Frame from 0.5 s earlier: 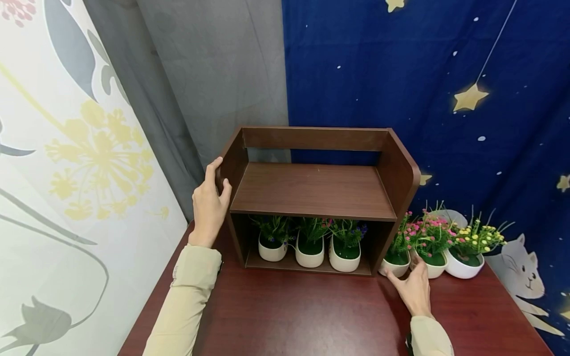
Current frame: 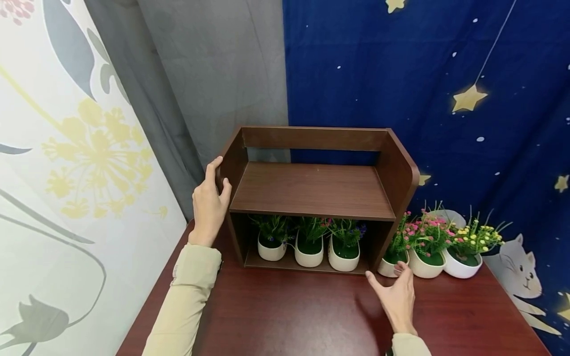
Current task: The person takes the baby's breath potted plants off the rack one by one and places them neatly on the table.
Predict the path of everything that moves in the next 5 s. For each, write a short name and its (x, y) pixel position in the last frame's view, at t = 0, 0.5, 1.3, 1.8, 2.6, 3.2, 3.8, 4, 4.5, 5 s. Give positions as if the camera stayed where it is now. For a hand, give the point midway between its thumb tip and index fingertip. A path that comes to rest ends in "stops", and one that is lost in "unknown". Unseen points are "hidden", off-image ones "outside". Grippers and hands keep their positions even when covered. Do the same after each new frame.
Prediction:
purple-flowered plant in white lettered pot: (345, 245) (345, 245) (346, 245) (345, 244) (349, 247) (354, 253) (365, 266) (371, 272) (394, 290) (434, 297)
right hand: (380, 269) (353, 268) (343, 256) (341, 254) (345, 259) (350, 266) (364, 283) (371, 290) (395, 308) (433, 314)

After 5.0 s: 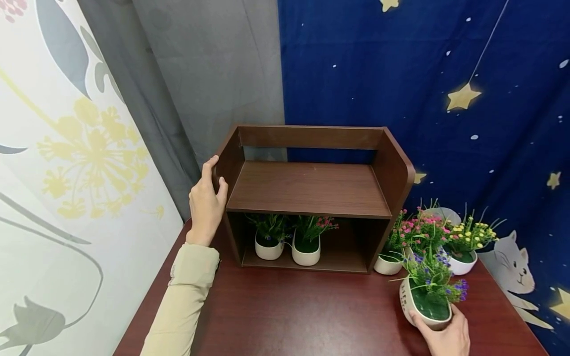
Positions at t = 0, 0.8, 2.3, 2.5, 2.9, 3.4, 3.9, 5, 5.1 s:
purple-flowered plant in white lettered pot: (429, 294) (469, 295) (481, 295) stops
right hand: (429, 311) (471, 314) (480, 312) (479, 311) unknown

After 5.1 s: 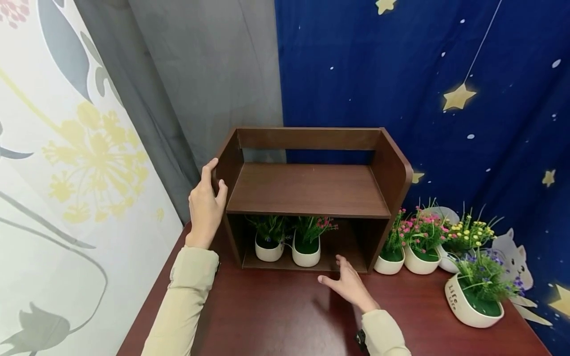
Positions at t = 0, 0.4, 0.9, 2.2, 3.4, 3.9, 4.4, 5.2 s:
pink-flowered plant in white pot: (306, 241) (306, 241) (307, 241) (307, 240) (320, 261) (330, 272) (353, 285) (414, 303)
right hand: (323, 267) (314, 255) (307, 253) (303, 249) (318, 275) (329, 286) (352, 299) (411, 319)

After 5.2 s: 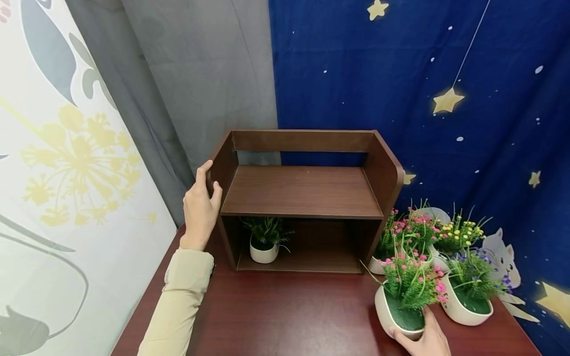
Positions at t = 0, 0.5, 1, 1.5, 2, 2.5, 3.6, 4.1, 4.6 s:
pink-flowered plant in white pot: (406, 301) (426, 302) (430, 296) (435, 296) (439, 294) (440, 292) (439, 286) stops
right hand: (403, 317) (424, 320) (430, 312) (435, 312) (440, 309) (443, 307) (442, 298) (446, 303) unknown

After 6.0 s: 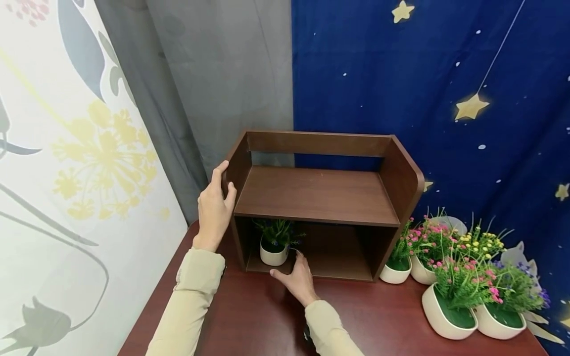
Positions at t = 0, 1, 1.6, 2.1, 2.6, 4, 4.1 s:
purple-flowered plant in plain white pot: (274, 243) (274, 242) (274, 241) (275, 239) (289, 254) (389, 304) (396, 303)
right hand: (279, 261) (268, 254) (267, 251) (267, 249) (281, 262) (380, 318) (389, 321)

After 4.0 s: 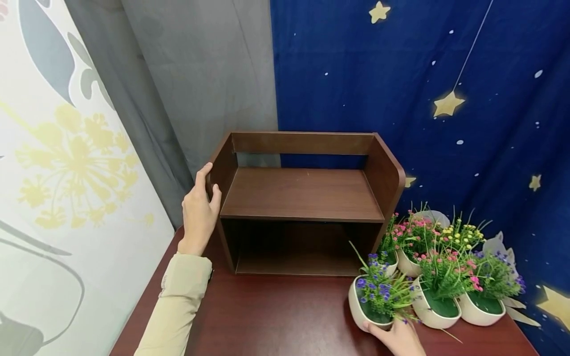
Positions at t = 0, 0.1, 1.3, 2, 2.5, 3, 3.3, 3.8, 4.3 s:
purple-flowered plant in plain white pot: (377, 299) (384, 298) (395, 292) stops
right hand: (369, 314) (377, 316) (391, 313) (393, 312) (394, 311) (395, 309) (394, 306) (413, 313) (448, 296)

